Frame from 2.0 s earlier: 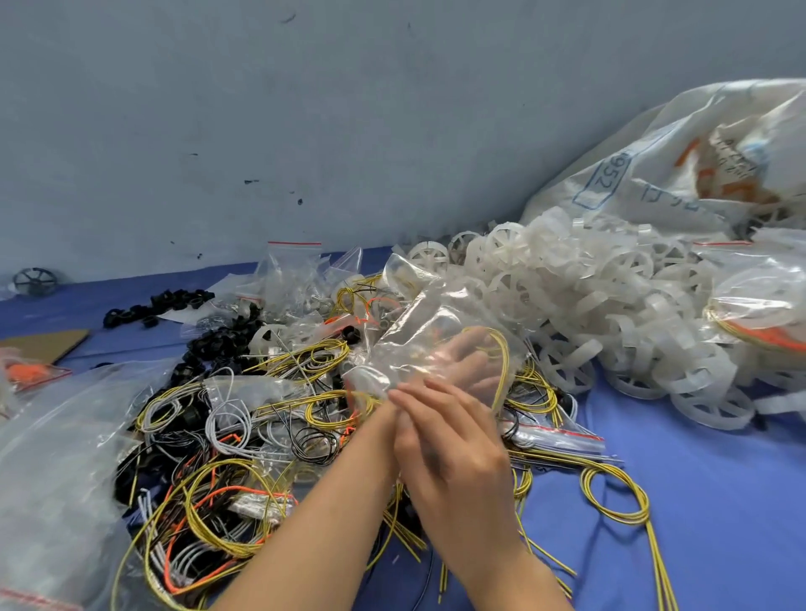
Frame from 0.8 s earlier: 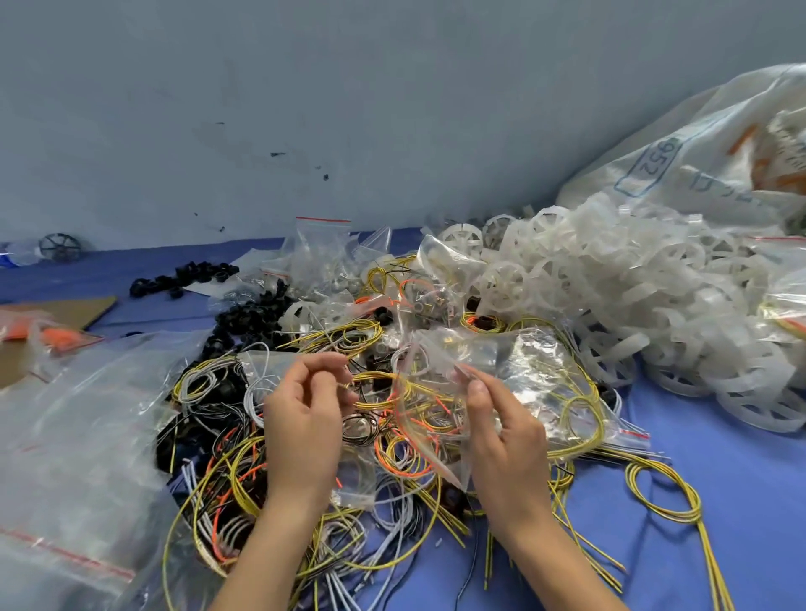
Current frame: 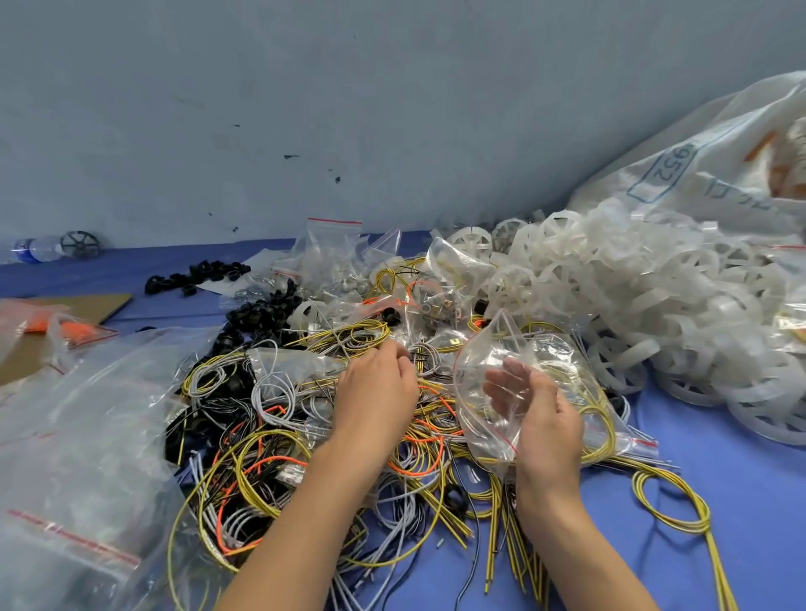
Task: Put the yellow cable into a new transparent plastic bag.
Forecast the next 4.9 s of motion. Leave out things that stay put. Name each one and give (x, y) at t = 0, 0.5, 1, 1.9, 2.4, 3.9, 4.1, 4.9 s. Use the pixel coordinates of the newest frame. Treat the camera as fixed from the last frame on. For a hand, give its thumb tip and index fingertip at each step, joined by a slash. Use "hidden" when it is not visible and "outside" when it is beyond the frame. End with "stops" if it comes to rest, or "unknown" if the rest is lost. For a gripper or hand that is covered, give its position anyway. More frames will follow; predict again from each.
transparent zip bag: (531, 393) (529, 390) (514, 399) (513, 394) (538, 401) (570, 406) (573, 405) (573, 413)
coiled yellow cable: (594, 435) (595, 433) (583, 435) (590, 436) (622, 440) (669, 444) (675, 447) (659, 447)
coiled light grey cable: (423, 359) (394, 361) (358, 364) (431, 398) hidden hidden hidden (655, 439)
left hand: (401, 351)/(405, 350) (417, 336)/(419, 318) (344, 351)/(355, 338) (421, 393)/(441, 382) (483, 401)/(517, 401) unknown
right hand: (536, 370)/(502, 364) (528, 370)/(494, 366) (501, 374)/(467, 371) (457, 390)/(434, 366) (452, 399)/(432, 364) (475, 410)/(458, 362) (478, 413)/(461, 364) (487, 392)/(462, 359)

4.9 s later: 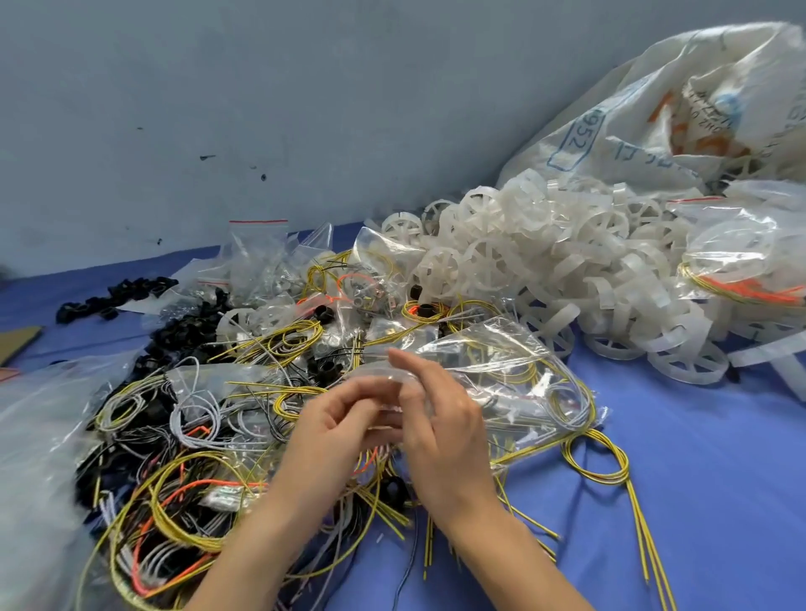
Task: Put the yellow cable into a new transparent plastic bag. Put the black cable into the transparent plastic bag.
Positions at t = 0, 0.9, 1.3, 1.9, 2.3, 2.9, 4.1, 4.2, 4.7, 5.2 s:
transparent zip bag: (491, 388) (481, 399) (482, 397) (484, 401) (485, 399) (482, 399) (471, 406) (471, 406) (471, 406) (463, 408)
coiled yellow cable: (570, 409) (559, 416) (565, 416) (566, 420) (568, 420) (568, 417) (547, 422) (547, 422) (547, 422) (553, 427)
coiled light grey cable: (564, 403) (552, 406) (558, 407) (558, 412) (559, 412) (560, 409) (540, 411) (540, 411) (540, 411) (545, 416)
coiled black cable: hidden hidden hidden (148, 409) (128, 412) (70, 307) (348, 395) (358, 393) (371, 386) (279, 353)
left hand: (382, 389)/(411, 378) (339, 392)/(354, 378) (329, 392)/(344, 375) (123, 453)/(134, 419) (122, 410)/(124, 410) (57, 330)/(66, 305) (321, 390)/(344, 380) (334, 397)/(358, 373) (358, 424)/(358, 381) (258, 394)/(279, 408)
right hand: (410, 379)/(384, 349) (407, 376)/(384, 367) (393, 390)/(378, 372) (384, 400)/(372, 380) (386, 401)/(373, 383) (387, 400)/(373, 384) (357, 404)/(341, 395) (367, 397)/(351, 388) (385, 378)/(371, 381) (340, 454)/(350, 392)

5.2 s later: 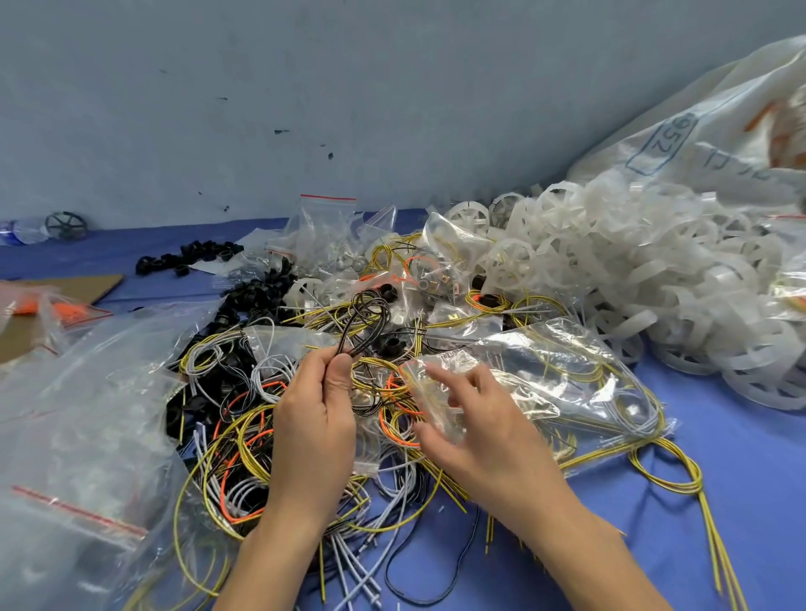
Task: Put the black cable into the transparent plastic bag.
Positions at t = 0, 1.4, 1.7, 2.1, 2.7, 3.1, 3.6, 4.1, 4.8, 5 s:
transparent zip bag: (542, 393) (585, 382) (576, 383) (576, 391) (576, 395) (548, 402) (541, 405) (550, 406) (545, 408) (544, 405)
coiled yellow cable: (640, 422) (665, 424) (655, 440) (665, 455) (673, 460) (643, 459) (636, 457) (646, 457) stops
coiled light grey cable: (631, 411) (655, 415) (646, 428) (661, 442) (662, 438) (627, 440) stops
coiled black cable: (364, 320) hidden hidden (602, 412) (606, 423) (609, 430) stops
left hand: (344, 355)/(359, 371) (475, 417)/(479, 438) (477, 392)/(494, 424) (476, 403)/(506, 455) unknown
right hand: (411, 422)/(420, 367) (511, 353)/(488, 327) (493, 367)/(468, 343) (474, 375)/(447, 350) (478, 376)/(455, 354) (472, 369)/(450, 358) (447, 382)/(436, 377) (460, 389)/(449, 363) stops

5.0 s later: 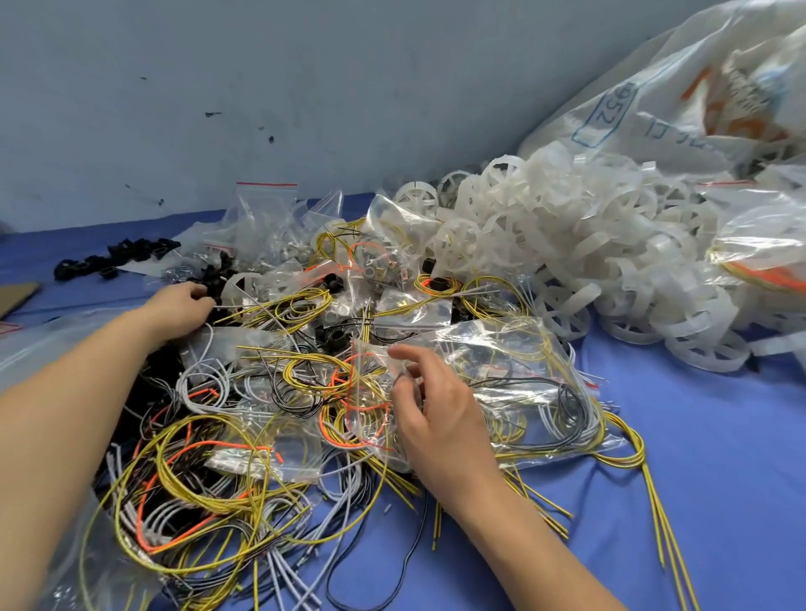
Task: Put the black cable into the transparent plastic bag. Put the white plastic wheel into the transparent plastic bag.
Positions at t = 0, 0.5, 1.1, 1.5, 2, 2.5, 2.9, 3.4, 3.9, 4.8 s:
transparent zip bag: (485, 393) (480, 396) (483, 393) (481, 398) (486, 389) (496, 379) (501, 386) (486, 394) (453, 410) (438, 399)
coiled yellow cable: (583, 438) (584, 434) (584, 437) (580, 440) (587, 443) (599, 440) (599, 442) (582, 442) (482, 468) (500, 461)
coiled light grey cable: (565, 421) (564, 417) (564, 419) (562, 422) (569, 425) (582, 421) (586, 421) (568, 424) hidden hidden
coiled black cable: (550, 413) (551, 411) (550, 412) (547, 415) (553, 417) (571, 412) (574, 417) (546, 416) (474, 416) (502, 418)
small round black part: hidden (215, 301) (180, 286) (334, 362) (371, 377) (479, 400) (566, 418) (553, 425) (544, 426) (525, 429)
left hand: (211, 302)/(203, 291) (208, 313)/(209, 308) (195, 281)/(181, 278) (353, 378)/(347, 340) (382, 394)/(387, 360) unknown
right hand: (402, 376)/(385, 355) (396, 373)/(383, 347) (398, 375)/(394, 337) (401, 374)/(394, 339) (406, 370)/(397, 335) (400, 384)/(385, 338) (400, 382)/(380, 338) (385, 380)/(371, 356) (510, 314)/(504, 285) (519, 279)/(507, 261)

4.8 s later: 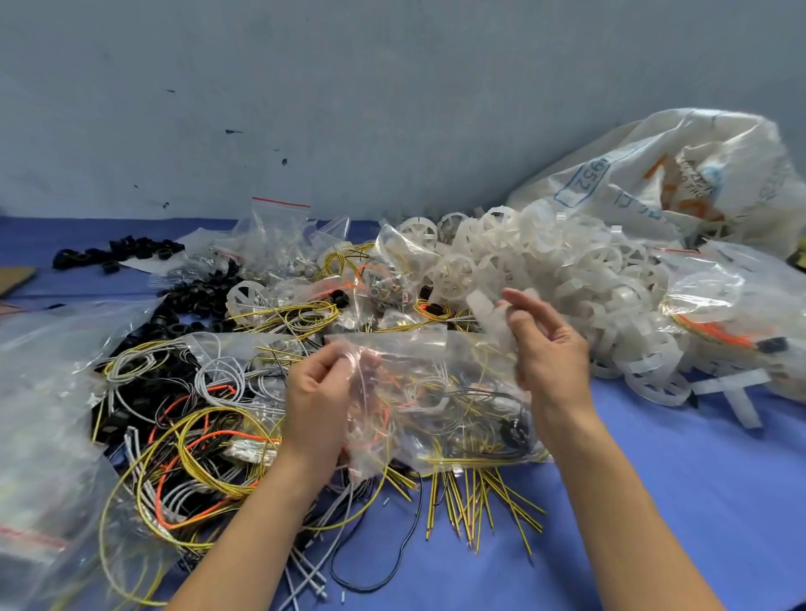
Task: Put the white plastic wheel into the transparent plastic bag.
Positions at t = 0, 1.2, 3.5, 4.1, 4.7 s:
transparent zip bag: (441, 403) (478, 403) (492, 387) (451, 409) (454, 413)
coiled yellow cable: (491, 459) (539, 442) (572, 440) (470, 455) (539, 442)
coiled light grey cable: hidden (523, 424) (568, 419) (545, 420) (528, 421)
coiled black cable: (495, 422) (518, 418) (553, 414) (535, 413) (521, 412)
small round black part: (514, 432) hidden (555, 422) (542, 422) (532, 421)
white plastic wheel: (501, 315) (426, 366) hidden hidden (483, 391)
left hand: (356, 367)/(377, 371) (433, 383)/(437, 342) unknown
right hand: (513, 309)/(504, 293) (415, 361)/(384, 366) (394, 393)/(390, 379) (519, 332)/(515, 310) (608, 375)/(629, 367)

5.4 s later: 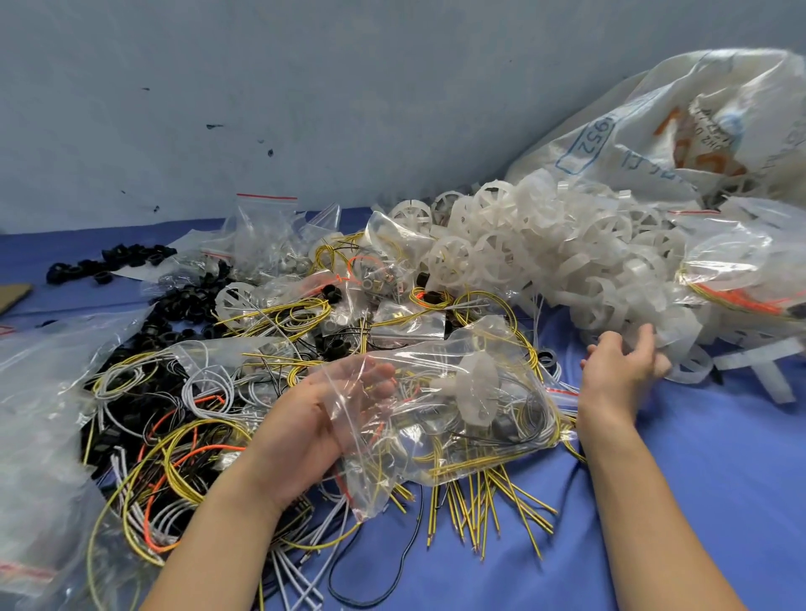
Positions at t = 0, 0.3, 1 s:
transparent zip bag: (441, 416) (429, 406) (471, 405)
coiled yellow cable: (538, 438) (517, 456) (533, 439)
white plastic wheel: (633, 328) (605, 297) (379, 331)
left hand: (364, 392)/(387, 364) (322, 378)/(316, 372) (358, 354)/(359, 332)
right hand: (615, 342)/(648, 325) (584, 307)/(588, 282) (395, 376)/(387, 369)

